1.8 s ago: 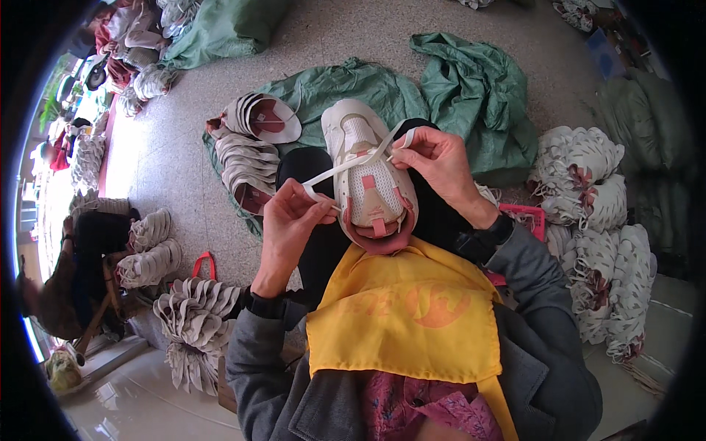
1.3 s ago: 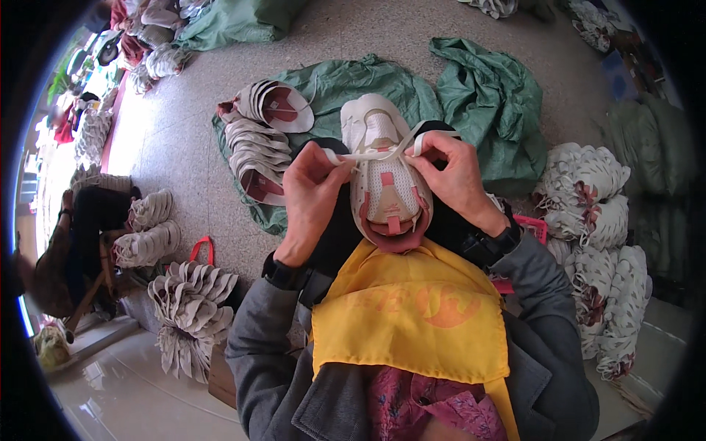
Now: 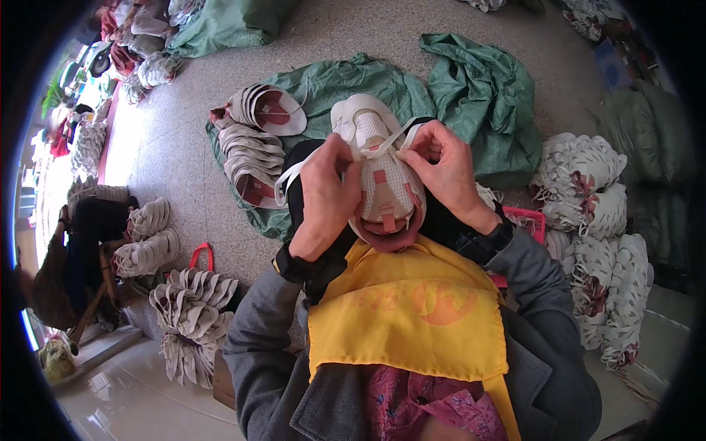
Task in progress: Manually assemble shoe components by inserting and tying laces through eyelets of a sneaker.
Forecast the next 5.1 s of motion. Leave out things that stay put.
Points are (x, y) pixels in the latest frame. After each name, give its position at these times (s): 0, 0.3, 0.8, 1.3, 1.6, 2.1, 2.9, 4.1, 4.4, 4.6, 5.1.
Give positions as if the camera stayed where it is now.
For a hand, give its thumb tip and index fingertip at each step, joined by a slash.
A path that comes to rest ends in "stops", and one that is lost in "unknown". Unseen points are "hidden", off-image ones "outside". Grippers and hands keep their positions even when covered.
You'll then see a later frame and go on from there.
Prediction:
flat white shoelace: (377, 152) (377, 153) (377, 153) (378, 152) (378, 151) (374, 151) (369, 150) (360, 149) stops
left hand: (356, 162)/(348, 158) (353, 163)/(343, 160) (357, 176)/(348, 161) (354, 174)/(347, 161) (355, 174)/(350, 163) (352, 169)/(349, 161) (358, 172)/(348, 162) (346, 155)/(340, 153) (349, 153)/(344, 151) (352, 152)/(348, 151) (350, 159)/(343, 159)
right hand: (402, 151)/(413, 145) (402, 156)/(409, 143) (410, 160)/(406, 150) (411, 178)/(403, 163) (410, 170)/(403, 156) (406, 164)/(403, 155) (393, 192)/(388, 183) (367, 172)/(365, 160) stops

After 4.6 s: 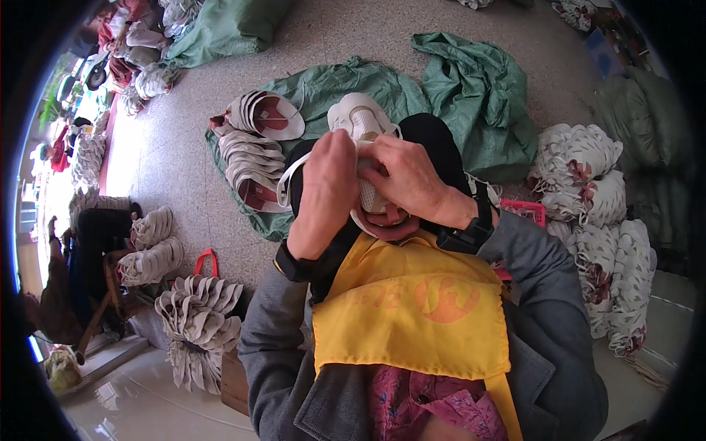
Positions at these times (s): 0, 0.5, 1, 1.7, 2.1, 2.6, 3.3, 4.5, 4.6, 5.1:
flat white shoelace: (361, 144) (356, 146) (354, 146) (377, 152) (382, 154) (374, 158) (372, 160) (370, 159) (371, 158) (376, 159)
left hand: (350, 150)/(346, 149) (349, 157)/(341, 157) (349, 166)/(344, 158) (357, 160)/(354, 155) (370, 148)/(372, 152) (208, 194)/(216, 217) (124, 275)/(129, 285) (355, 177)/(345, 179) (354, 176)/(343, 179) (345, 178)/(332, 177)
right hand: (364, 170)/(363, 157) (364, 169)/(361, 156) (365, 163)/(362, 157) (433, 159)/(440, 166) (409, 136)/(414, 149) (572, 158)/(573, 163) (567, 173)/(566, 178) (390, 150)/(389, 141) (391, 150)/(392, 142) (411, 162)/(415, 159)

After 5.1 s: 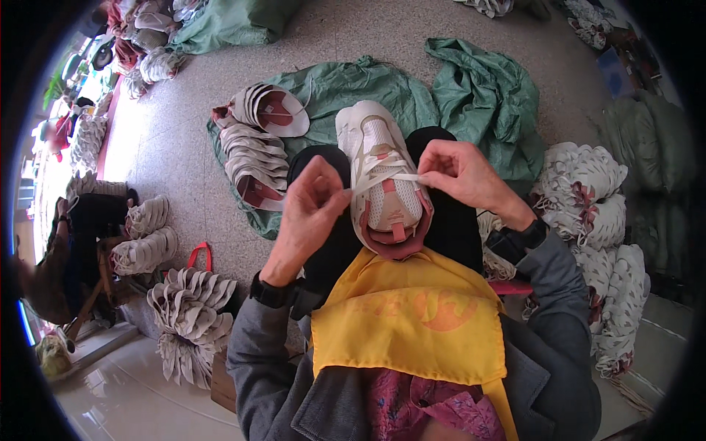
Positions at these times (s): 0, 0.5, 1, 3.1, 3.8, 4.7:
left hand: (350, 190)/(337, 188) (365, 185)/(353, 178) (371, 176)/(365, 169) (278, 212)/(272, 211) (160, 260)/(157, 261) (283, 239)/(277, 242)
right hand: (420, 177)/(423, 174) (378, 164)/(379, 156) (380, 163)/(383, 162) (540, 163)/(534, 154) (574, 167)/(570, 162) (461, 180)/(452, 180)

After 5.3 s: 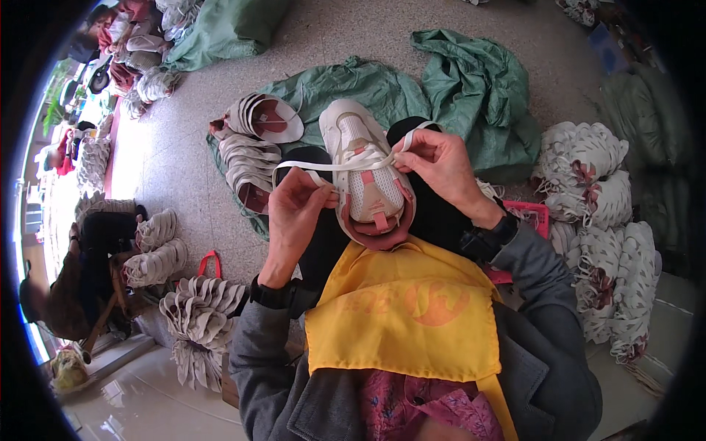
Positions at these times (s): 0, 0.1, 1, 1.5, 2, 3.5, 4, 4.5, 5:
flat white shoelace: (364, 162) (364, 163) (363, 162) (364, 161) (364, 159) (344, 156) (358, 172) (364, 167) (370, 166)
left hand: (326, 186)/(320, 189) (326, 185)/(322, 189) (332, 178)/(323, 182) (339, 177)/(327, 177) (340, 175)/(329, 174) (341, 182)/(339, 175) (369, 178)/(375, 166) (301, 180)/(299, 188) (232, 216)/(232, 227)
right hand: (398, 154)/(396, 152) (398, 154)/(396, 152) (394, 161)/(395, 158) (404, 167)/(416, 148) (406, 169)/(397, 153) (360, 178)/(362, 173) (380, 176)/(385, 171) (456, 147)/(458, 159) (565, 158)/(562, 162)

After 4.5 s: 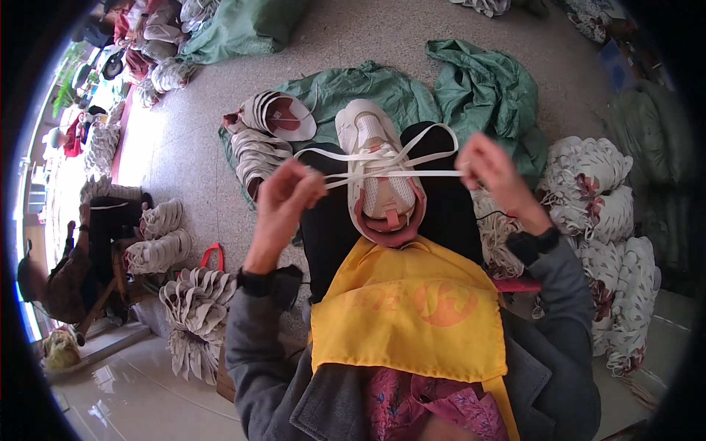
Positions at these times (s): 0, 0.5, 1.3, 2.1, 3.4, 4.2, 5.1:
flat white shoelace: (378, 166) (383, 167) (379, 168) (363, 177) (381, 166) stops
left hand: (316, 175)/(314, 182) (246, 205)/(244, 216) (189, 231)/(190, 235) (288, 200)/(285, 189) (365, 184)/(356, 179) (361, 196)/(351, 198) (330, 167)/(322, 168)
right hand: (467, 152)/(469, 165) (570, 171)/(567, 174) (432, 162)/(435, 157) (372, 169)/(374, 166) (410, 171)/(418, 170) (442, 185)/(448, 182) (444, 192)/(444, 194)

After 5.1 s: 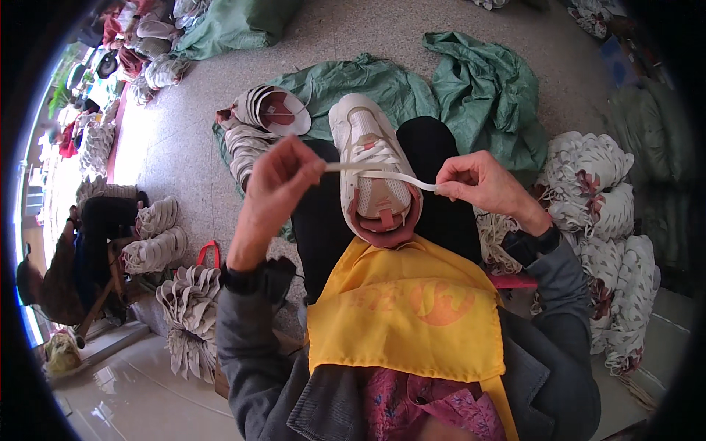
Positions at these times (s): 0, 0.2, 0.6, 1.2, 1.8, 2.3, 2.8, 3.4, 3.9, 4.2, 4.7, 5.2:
flat white shoelace: (373, 164) (371, 164) (356, 147) (369, 165) (364, 155) (367, 155) (369, 156) (369, 154) (371, 154) stops
left hand: (321, 166)/(313, 166) (312, 105)/(306, 104) (420, 174)/(415, 166) (292, 154)/(281, 166) (359, 200)/(361, 186) (359, 191)/(355, 195) (358, 184)/(353, 185) (365, 184)/(362, 187) (363, 185)/(360, 181) (365, 181)/(361, 185) (373, 180)/(369, 181) (372, 175)/(370, 172)
right hand: (440, 190)/(441, 192) (437, 195)/(436, 197) (457, 178)/(451, 180) (478, 191)/(477, 191) (398, 205)/(399, 199) (396, 222)/(391, 213) (393, 214)/(395, 209) (395, 211)/(397, 207) (398, 211)/(398, 207) (396, 209)/(398, 205) (399, 205)/(400, 201) (403, 203)/(402, 201)

